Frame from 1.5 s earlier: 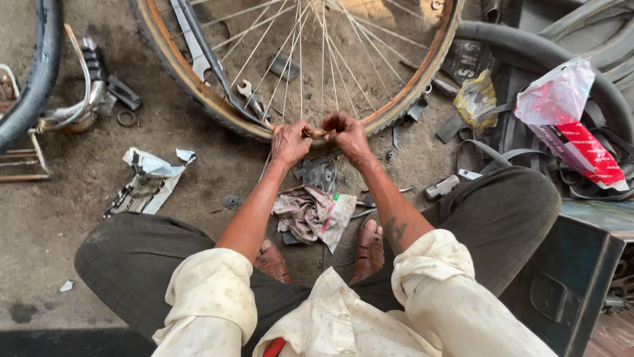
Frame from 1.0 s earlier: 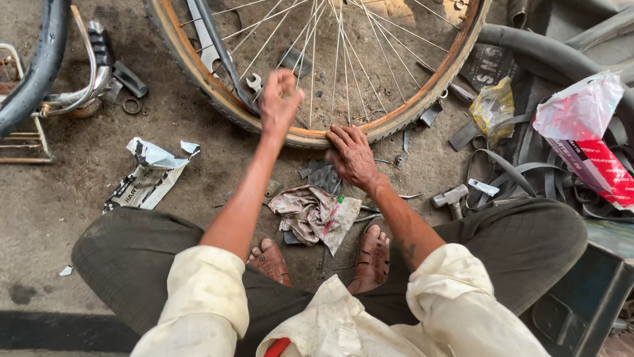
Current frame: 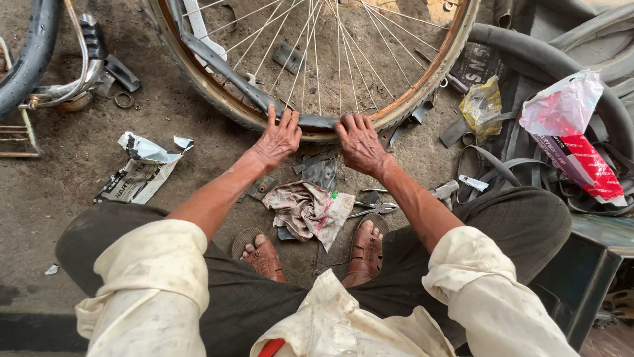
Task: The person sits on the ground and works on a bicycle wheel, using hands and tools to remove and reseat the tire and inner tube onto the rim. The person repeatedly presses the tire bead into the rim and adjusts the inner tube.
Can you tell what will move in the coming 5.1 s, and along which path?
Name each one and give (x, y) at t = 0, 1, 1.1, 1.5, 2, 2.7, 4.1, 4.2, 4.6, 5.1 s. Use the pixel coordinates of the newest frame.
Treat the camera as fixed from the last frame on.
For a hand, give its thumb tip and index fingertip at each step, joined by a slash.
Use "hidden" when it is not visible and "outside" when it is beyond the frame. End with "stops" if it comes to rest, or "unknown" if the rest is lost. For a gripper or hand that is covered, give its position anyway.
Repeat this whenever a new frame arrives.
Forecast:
spoked bicycle wheel with tire: (315, 40) outside outside outside (307, 0) (311, 19) outside outside (306, 18) (320, 41)
black rubber inner tube: (226, 71) (211, 12) (213, 8) (213, 20) (200, 33) (213, 45) (201, 23) (191, 13) (441, 34) (423, 56)
left hand: (284, 137)/(290, 126) (273, 78)/(282, 75) (278, 82)/(286, 80) (288, 105)/(299, 88) (290, 136)/(305, 109) (305, 131)/(313, 115) (279, 121)/(284, 106) (235, 113)/(243, 96) (291, 90)/(293, 83) (263, 116)/(277, 100)
right hand: (349, 140)/(340, 124) (345, 91)/(344, 82) (346, 96)/(345, 87) (348, 109)/(341, 96) (331, 113)/(324, 110) (316, 119)/(324, 119) (353, 114)/(368, 111) (329, 120)/(338, 122) (302, 121)/(294, 114) (360, 110)/(338, 97)

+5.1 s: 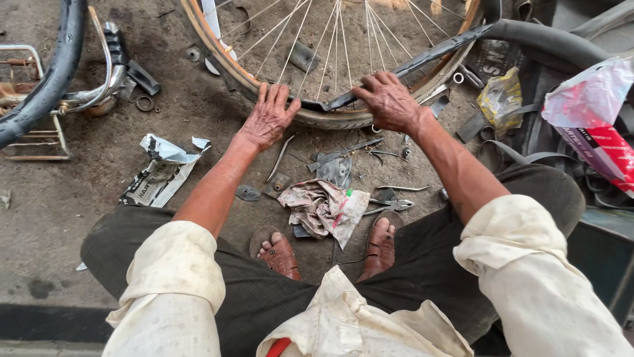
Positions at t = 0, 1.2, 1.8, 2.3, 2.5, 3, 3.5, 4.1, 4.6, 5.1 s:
spoked bicycle wheel with tire: (335, 38) (334, 16) (339, 22) (345, 17) (344, 10) (335, 2) outside outside (328, 31) (334, 36)
black rubber inner tube: (441, 50) (448, 46) (457, 46) (457, 49) (460, 47) (466, 40) (468, 33) (473, 28) (450, 65) (436, 84)
left hand: (279, 115)/(293, 98) (291, 123)/(301, 111) (301, 129)/(305, 115) (302, 125)/(307, 120) (308, 124)/(306, 123) (297, 115)/(303, 103) (285, 119)/(278, 107) (279, 108)/(278, 93) (302, 92)/(292, 106) (337, 138)/(343, 117)
right hand: (376, 106)/(353, 94) (355, 114)/(342, 109) (356, 130)/(357, 122) (330, 133)/(340, 125) (318, 126)/(328, 119) (311, 127)/(316, 121) (295, 124)/(299, 125) (302, 133)/(305, 125) (398, 108)/(373, 90) (315, 88)/(298, 66)

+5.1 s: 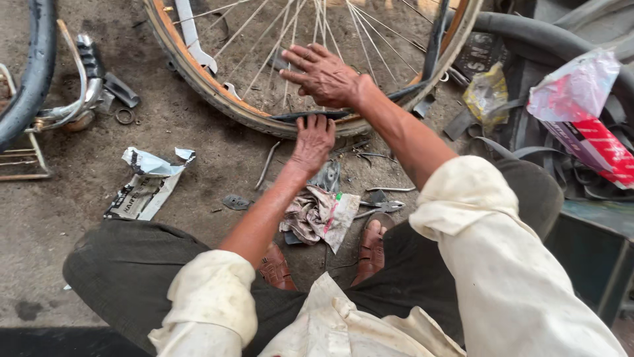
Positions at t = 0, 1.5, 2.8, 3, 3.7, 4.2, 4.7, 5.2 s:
spoked bicycle wheel with tire: (315, 40) (327, 29) (319, 30) (316, 25) (312, 27) (317, 12) (317, 9) (315, 30)
black rubber inner tube: (421, 84) (415, 61) (409, 47) (420, 37) (417, 42) (421, 30) (422, 31) (412, 51)
left hand: (325, 143)/(330, 121) (302, 135)/(302, 126) (295, 141)/(300, 128) (294, 139)/(299, 127) (302, 139)/(311, 123) (322, 138)/(318, 128) (317, 130)/(317, 124) (262, 125)/(253, 110)
right hand: (298, 93)/(280, 72) (274, 99)/(256, 69) (341, 118)/(336, 114) (353, 119)/(345, 119) (353, 137)/(354, 132) (325, 137)/(330, 130) (320, 132)/(328, 139) (325, 142)/(326, 123)

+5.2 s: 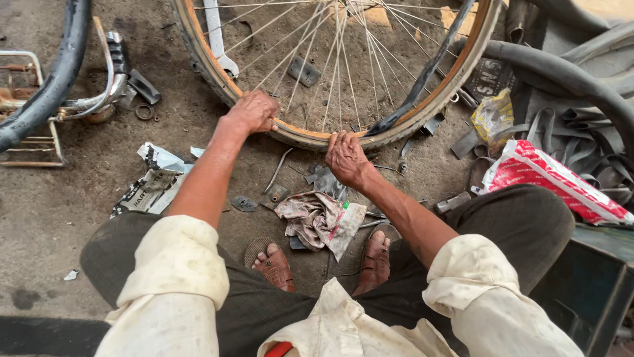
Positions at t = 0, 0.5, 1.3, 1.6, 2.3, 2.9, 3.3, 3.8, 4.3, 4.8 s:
spoked bicycle wheel with tire: (337, 45) (341, 42) (324, 49) (322, 37) (333, 28) (316, 27) (317, 27) (320, 48) (326, 44) (330, 19)
black rubber inner tube: (428, 71) (438, 60) (436, 68) (437, 63) (453, 43) (450, 51) (441, 63) (432, 77) (428, 79) (436, 63)
left hand: (277, 131)/(269, 116) (295, 147)/(295, 128) (304, 137)/(304, 128) (300, 137)/(296, 119) (291, 133)/(284, 121) (286, 129)/(288, 120) (270, 75)/(265, 77) (354, 158)/(358, 138) (338, 152)/(346, 138) (328, 150)/(337, 136)
right hand: (337, 152)/(340, 134) (314, 143)/(316, 137) (318, 156)/(316, 131) (321, 160)/(314, 131) (343, 154)/(342, 142) (348, 149)/(340, 133) (304, 142)/(306, 142) (411, 128)/(385, 118) (393, 145)/(383, 121) (388, 141)/(381, 127)

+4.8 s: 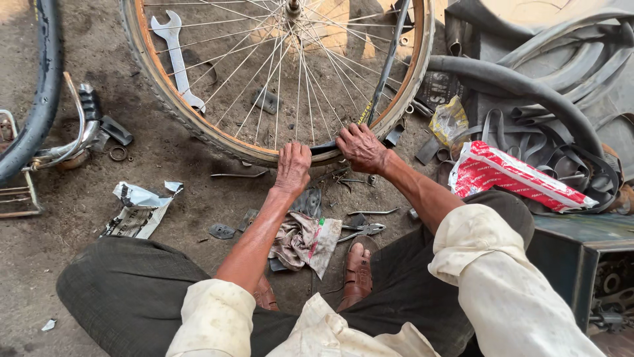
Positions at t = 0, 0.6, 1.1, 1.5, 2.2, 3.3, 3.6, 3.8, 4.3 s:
spoked bicycle wheel with tire: (282, 52) (290, 46) (292, 54) (297, 68) (297, 72) (294, 52) (291, 53) (295, 56) (300, 61)
black rubber inner tube: (383, 79) (382, 60) (385, 58) (385, 69) (385, 72) (390, 57) (388, 62) stops
left hand: (298, 170)/(304, 155) (293, 158)/(295, 147) (302, 163)/(305, 150) (302, 168)/(307, 155) (311, 162)/(313, 146) (295, 175)/(290, 159) (301, 169)/(290, 150) (290, 159)/(286, 141) (286, 155)/(281, 147)
right hand: (352, 155)/(344, 142) (349, 151)/(339, 136) (351, 150)/(346, 141) (345, 156)/(345, 154) (327, 160)/(317, 161) (298, 172)/(294, 152) (291, 169)/(289, 155) (288, 170)/(296, 160) (304, 167)/(300, 163)

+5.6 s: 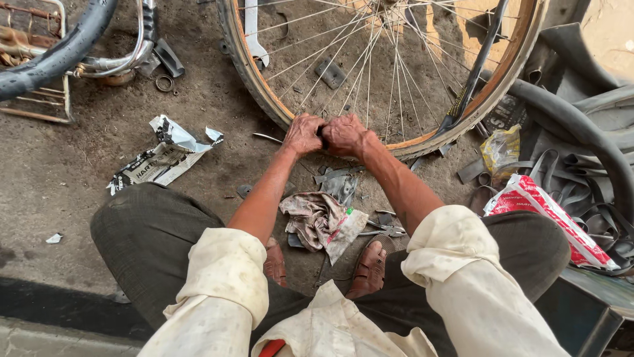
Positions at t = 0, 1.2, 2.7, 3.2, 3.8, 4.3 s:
spoked bicycle wheel with tire: (384, 48) (376, 62) (382, 48) (384, 44) (383, 34) (383, 26)
black rubber inner tube: (478, 65) (473, 70) (473, 51) (472, 50) (473, 38) (472, 32)
left hand: (327, 133)/(334, 122) (272, 51)/(258, 52) (270, 59)/(270, 65) (273, 61)/(270, 65) (267, 60)/(271, 62) (235, 29)/(251, 51)
right hand: (324, 142)/(335, 141) (359, 146)/(357, 137) (281, 109)/(282, 108) (281, 113)/(286, 107) (280, 108)/(285, 108) (278, 107)/(292, 111)

